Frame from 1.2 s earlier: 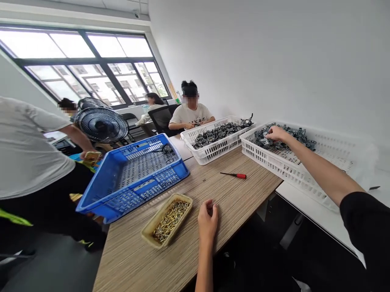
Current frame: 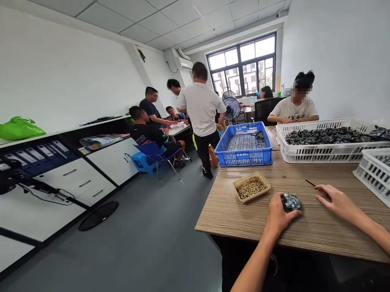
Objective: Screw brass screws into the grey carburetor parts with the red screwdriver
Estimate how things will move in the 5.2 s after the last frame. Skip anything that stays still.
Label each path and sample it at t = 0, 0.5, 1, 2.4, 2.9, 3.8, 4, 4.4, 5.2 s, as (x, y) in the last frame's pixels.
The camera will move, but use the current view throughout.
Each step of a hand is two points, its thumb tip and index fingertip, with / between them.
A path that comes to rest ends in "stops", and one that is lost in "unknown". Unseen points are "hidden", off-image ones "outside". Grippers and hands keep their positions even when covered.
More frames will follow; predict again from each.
left hand: (301, 213)/(286, 195) (296, 209)/(284, 192) (269, 189)/(269, 185) (245, 188)/(248, 189) (243, 187)/(246, 189) (288, 197)/(289, 200) (288, 198)/(290, 200) (290, 200)/(292, 201) (297, 206)/(291, 197)
right hand: (315, 195)/(313, 191) (335, 203)/(335, 198) (334, 202)/(333, 196) (334, 202)/(332, 197) stops

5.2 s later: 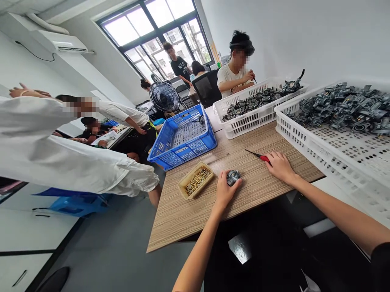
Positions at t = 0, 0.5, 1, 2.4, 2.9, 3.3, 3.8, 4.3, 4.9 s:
red-handled screwdriver: (261, 157) (263, 157) (258, 159) (250, 167) (249, 168) (247, 170) (251, 172) (251, 171) (251, 168)
right hand: (267, 161)/(264, 157) (268, 160)/(267, 160) (261, 160)/(261, 161) (258, 166)/(252, 165) (258, 167)/(250, 167) (260, 168)/(248, 170) (255, 174)/(251, 171) (256, 173)/(256, 171) (255, 170)/(258, 169)

